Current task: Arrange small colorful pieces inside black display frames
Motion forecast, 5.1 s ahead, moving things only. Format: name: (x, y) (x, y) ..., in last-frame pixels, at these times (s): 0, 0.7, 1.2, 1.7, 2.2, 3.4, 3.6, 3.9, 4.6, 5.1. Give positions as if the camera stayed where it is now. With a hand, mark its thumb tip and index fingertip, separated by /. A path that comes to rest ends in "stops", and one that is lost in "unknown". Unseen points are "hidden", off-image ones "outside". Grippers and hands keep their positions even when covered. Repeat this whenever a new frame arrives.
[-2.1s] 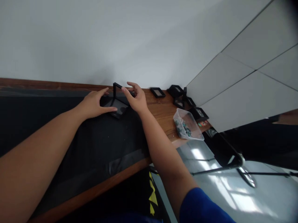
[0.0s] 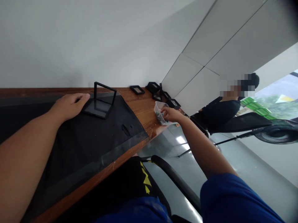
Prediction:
small green piece: hidden hidden hidden hidden hidden (98, 97) (99, 97) (99, 98) (101, 106) (102, 107)
right hand: (166, 119)/(161, 114) (163, 117)/(158, 112) (165, 116)/(160, 111) (163, 117)/(158, 111) (163, 114)/(160, 110) (91, 94)/(106, 94) (91, 93)/(106, 94) (91, 92)/(105, 93) (95, 105)/(103, 100) (101, 107)/(102, 101)

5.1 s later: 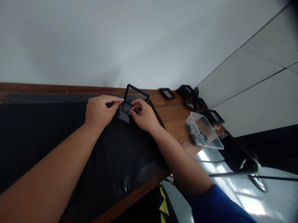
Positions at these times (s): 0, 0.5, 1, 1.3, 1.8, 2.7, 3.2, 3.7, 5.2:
left hand: (118, 100)/(123, 99) (119, 102)/(125, 101) (122, 104)/(126, 98) (124, 105)/(124, 93) (124, 107)/(128, 109) (127, 111)/(126, 109) (120, 106)/(118, 104) (124, 107)/(121, 104) (124, 107)/(122, 105)
right hand: (129, 112)/(130, 106) (129, 116)/(129, 106) (131, 111)/(129, 101) (132, 112)/(130, 101) (130, 115)/(128, 106) (130, 115)/(129, 106) (127, 112)/(126, 98) (194, 115)/(195, 111) (203, 126)/(200, 124)

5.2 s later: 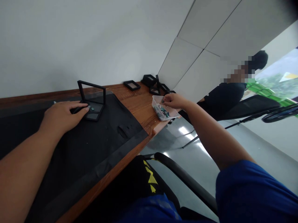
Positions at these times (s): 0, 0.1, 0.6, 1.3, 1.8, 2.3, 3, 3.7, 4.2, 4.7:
small green piece: hidden hidden hidden hidden hidden hidden (87, 96) (79, 100) (81, 102) (82, 104)
small stack of green pieces: (162, 102) (162, 100) (128, 87) (98, 101) (97, 101) (97, 101) (98, 105) (101, 101) stops
left hand: (87, 107)/(86, 106) (87, 107)/(87, 106) (80, 98)/(80, 97) (98, 103)/(99, 100) (96, 103)/(97, 102) (95, 102)/(96, 103) (86, 97)/(86, 100) (79, 102)/(74, 101) (81, 102)/(76, 104) (79, 103)/(77, 104)
right hand: (165, 104)/(163, 104) (163, 102)/(163, 102) (120, 90)/(128, 93) (90, 107)/(99, 105) (89, 107)/(100, 106) (89, 107)/(100, 107) (92, 107)/(100, 106) (98, 103)/(105, 104) stops

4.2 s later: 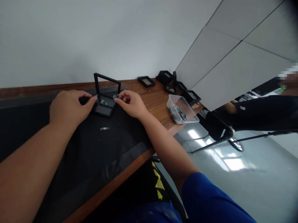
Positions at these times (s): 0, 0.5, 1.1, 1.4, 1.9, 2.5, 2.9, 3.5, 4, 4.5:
small green piece: (96, 96) (96, 98) (99, 99) (99, 99) (96, 99) (101, 100) (101, 101) (102, 101) (103, 102) (98, 102)
left hand: (95, 96)/(91, 97) (94, 97)/(92, 97) (95, 98)/(95, 98) (95, 99)/(96, 97) (96, 98)/(97, 94) (99, 102)/(100, 99) (98, 101)/(99, 98) (99, 101)/(97, 100) (99, 100)/(96, 101) (97, 99)/(93, 98)

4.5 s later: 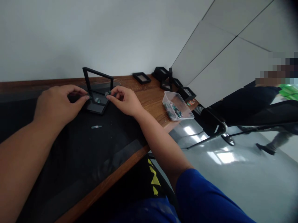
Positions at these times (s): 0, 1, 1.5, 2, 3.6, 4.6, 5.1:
small green piece: (90, 98) (89, 99) (89, 99) hidden (91, 96) (96, 98) (96, 98)
left hand: (88, 96)/(85, 95) (86, 93)/(84, 93) (86, 93)/(86, 92) (94, 98)/(92, 100) (87, 92)/(86, 93) (91, 94)/(88, 95) (89, 92)/(85, 94)

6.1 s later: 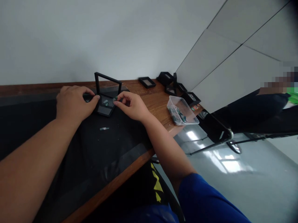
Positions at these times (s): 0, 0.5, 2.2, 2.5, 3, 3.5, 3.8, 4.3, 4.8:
small green piece: (105, 102) (105, 102) hidden (103, 99) (101, 97) hidden hidden hidden hidden
small stack of green pieces: (115, 100) (114, 100) (114, 100) (114, 99) (115, 97) (114, 97) (114, 97) (113, 97) (116, 94)
right hand: (112, 102)/(117, 102) (111, 102)/(116, 103) (111, 102)/(116, 103) (111, 102)/(116, 102) (112, 99)/(116, 99) (110, 99)/(116, 101) (108, 100)/(115, 101) (107, 98)/(115, 102) (109, 93)/(118, 98)

